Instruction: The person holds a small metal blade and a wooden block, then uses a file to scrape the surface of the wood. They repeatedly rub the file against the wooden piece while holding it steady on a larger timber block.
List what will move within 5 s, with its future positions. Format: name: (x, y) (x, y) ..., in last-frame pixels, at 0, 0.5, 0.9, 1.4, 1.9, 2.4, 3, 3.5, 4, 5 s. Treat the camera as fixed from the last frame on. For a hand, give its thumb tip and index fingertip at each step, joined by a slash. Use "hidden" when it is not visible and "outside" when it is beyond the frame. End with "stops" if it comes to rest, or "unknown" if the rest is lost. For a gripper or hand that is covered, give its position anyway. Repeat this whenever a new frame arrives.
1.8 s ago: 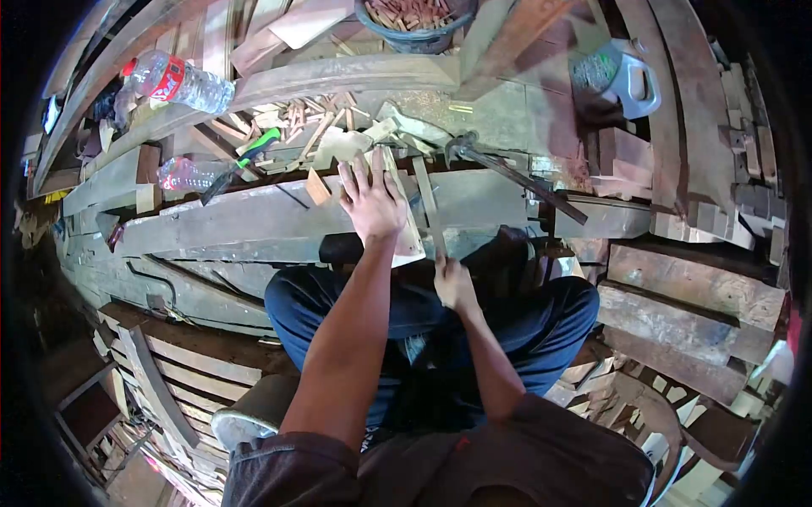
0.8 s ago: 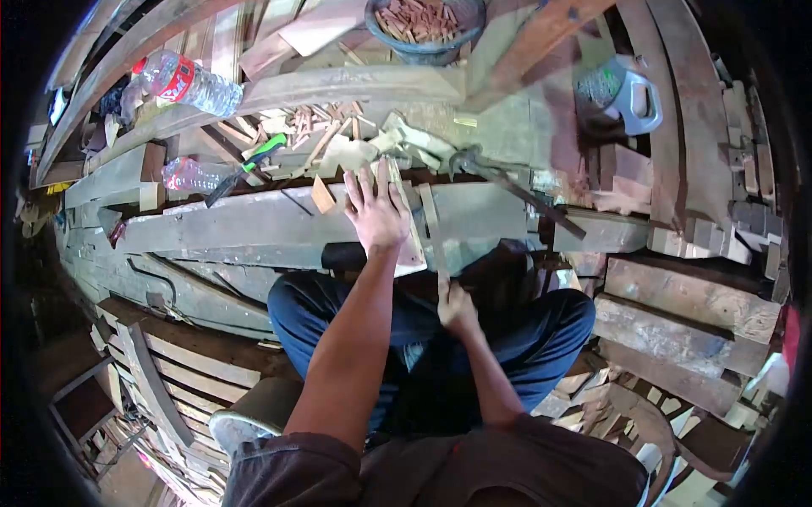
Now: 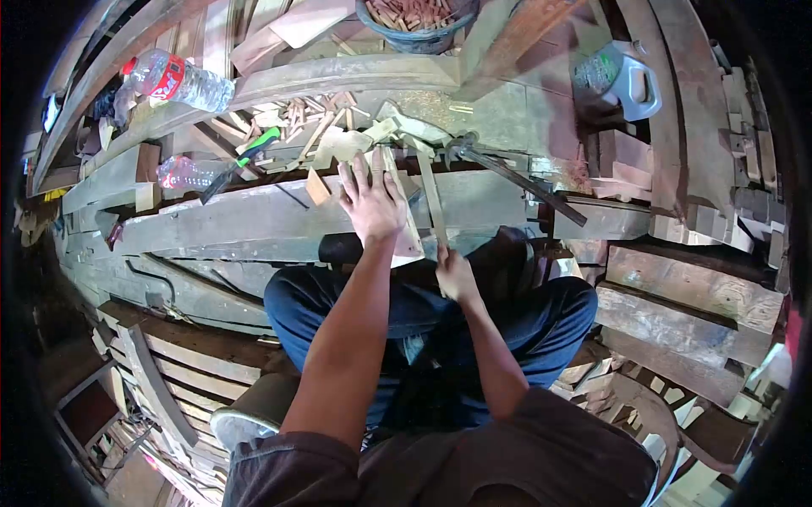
long flat metal file: (434, 205) (445, 203) (438, 223) (430, 214) (433, 190) (437, 229) (430, 187) (436, 191) (436, 223) (432, 210)
right hand: (440, 249)/(444, 254) (446, 248)/(444, 260) (443, 267)/(446, 274) (441, 257)/(442, 268) (434, 235)/(436, 237) (437, 277)/(445, 282) (435, 236)/(435, 251) (444, 244)/(450, 241) (440, 279)/(450, 271) (436, 268)/(445, 261)

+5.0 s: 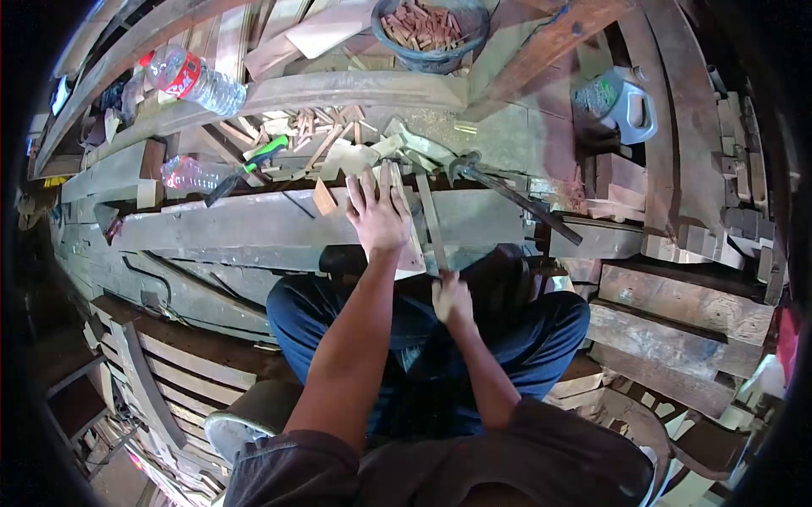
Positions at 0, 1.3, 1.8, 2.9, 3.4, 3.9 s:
long flat metal file: (434, 226) (434, 214) (431, 244) (424, 222) (428, 228) (425, 221)
right hand: (437, 282)/(444, 276) (439, 273)/(445, 271) (437, 301)/(448, 300) (433, 279)/(443, 274) (435, 287)/(443, 274) (436, 278)/(441, 270)

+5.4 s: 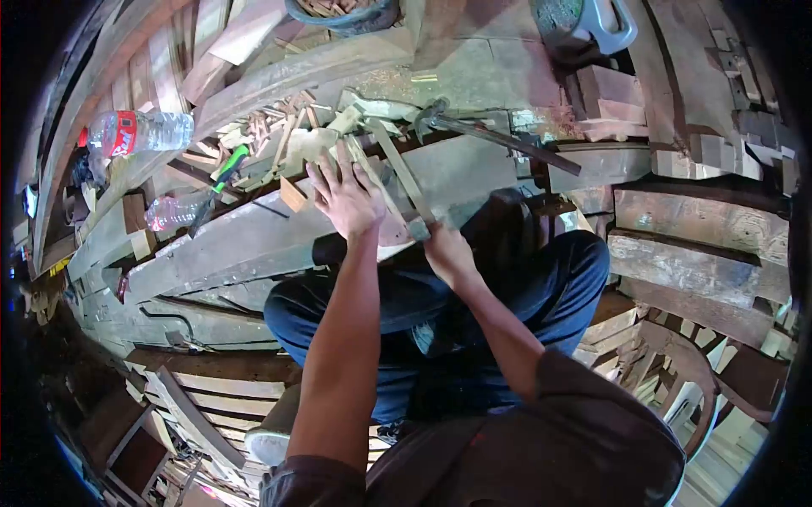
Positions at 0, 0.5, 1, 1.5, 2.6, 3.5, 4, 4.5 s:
long flat metal file: (406, 177) (413, 197) (400, 187) (413, 216) (403, 190) (413, 211) (398, 176) (420, 204)
right hand: (429, 236)/(434, 231) (434, 257)/(442, 252) (425, 240)/(434, 233) (438, 267)/(442, 258) (429, 246)/(439, 234) (432, 257)/(434, 247) (428, 236)/(431, 232) (445, 262)/(448, 258)

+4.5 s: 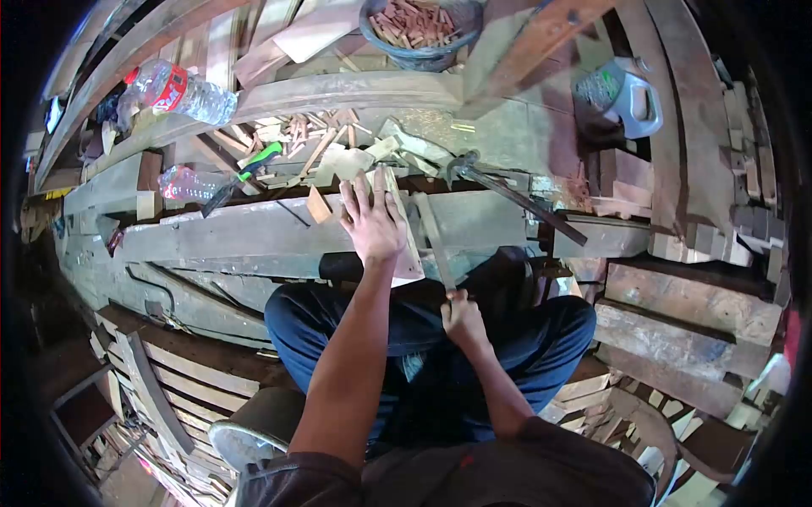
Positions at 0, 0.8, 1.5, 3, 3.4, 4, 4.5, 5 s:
long flat metal file: (436, 245) (425, 231) (425, 234) (420, 222) (425, 251) (427, 219) (441, 228) (424, 224)
right hand: (448, 302)/(451, 299) (435, 287)/(442, 279) (436, 291)/(440, 286) (434, 284)/(440, 275) (434, 302)/(437, 294) (436, 275)/(440, 270) (449, 283)/(457, 280) (434, 282)/(446, 276)

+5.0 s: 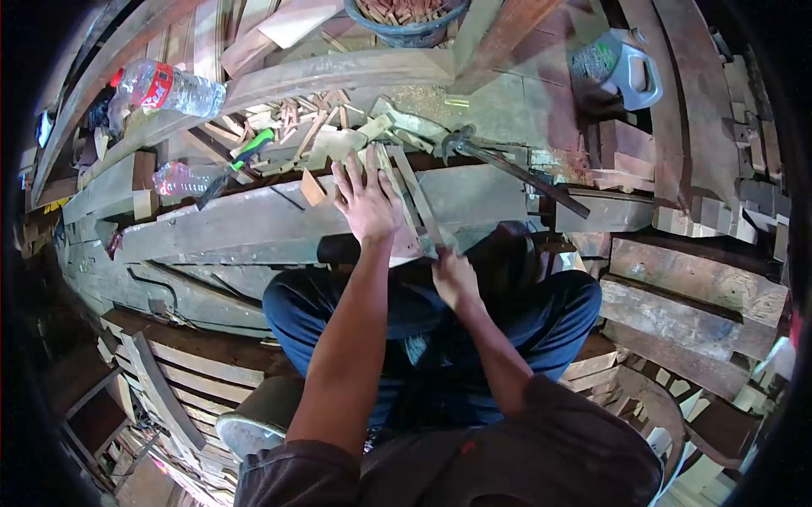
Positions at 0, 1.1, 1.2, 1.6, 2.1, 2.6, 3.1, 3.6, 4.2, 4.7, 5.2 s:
long flat metal file: (421, 202) (426, 228) (425, 227) (418, 200) (425, 209) (429, 215) (420, 189) (432, 224) (427, 202) (432, 219) (428, 196)
right hand: (434, 260)/(445, 253) (437, 286)/(444, 278) (437, 281)/(444, 273) (434, 254)/(444, 252) (437, 269)/(444, 258) (440, 276)/(448, 269) (432, 244)/(442, 238) (442, 276)/(451, 269) (436, 262)/(442, 250) (442, 280)/(451, 273) (436, 259)/(445, 254)

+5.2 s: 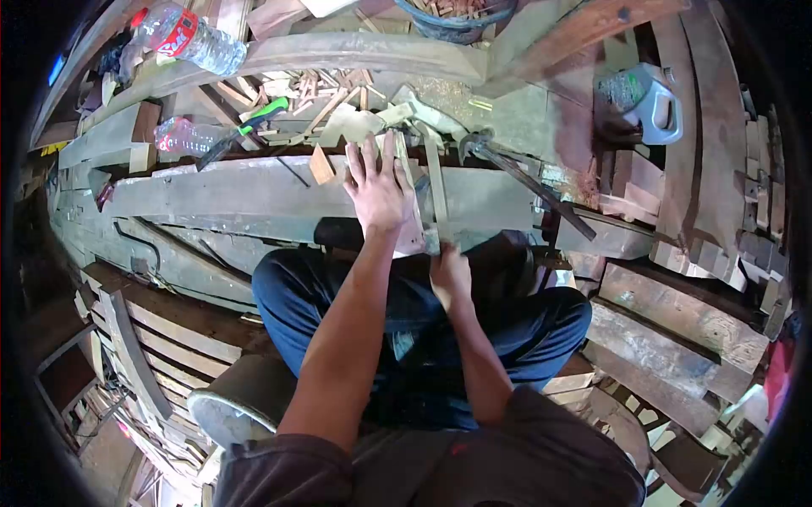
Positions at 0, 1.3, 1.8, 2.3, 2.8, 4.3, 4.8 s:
long flat metal file: (438, 193) (425, 192) (483, 243) (479, 238) (479, 233) (485, 240) (486, 237)
pale rectangular wooden block: (400, 199) (400, 200) (398, 221) (381, 226) (364, 215) (375, 220) (375, 220)
left hand: (398, 168)/(390, 137) (397, 164)/(388, 135) (413, 180)/(389, 141) (404, 193)/(383, 140) (426, 211)/(421, 193) (438, 238)/(443, 220) (461, 256)/(458, 253)
right hand: (437, 257)/(445, 253) (433, 254)/(446, 249) (474, 298)/(477, 291) (469, 289)/(474, 280) (468, 286)/(477, 277) stops

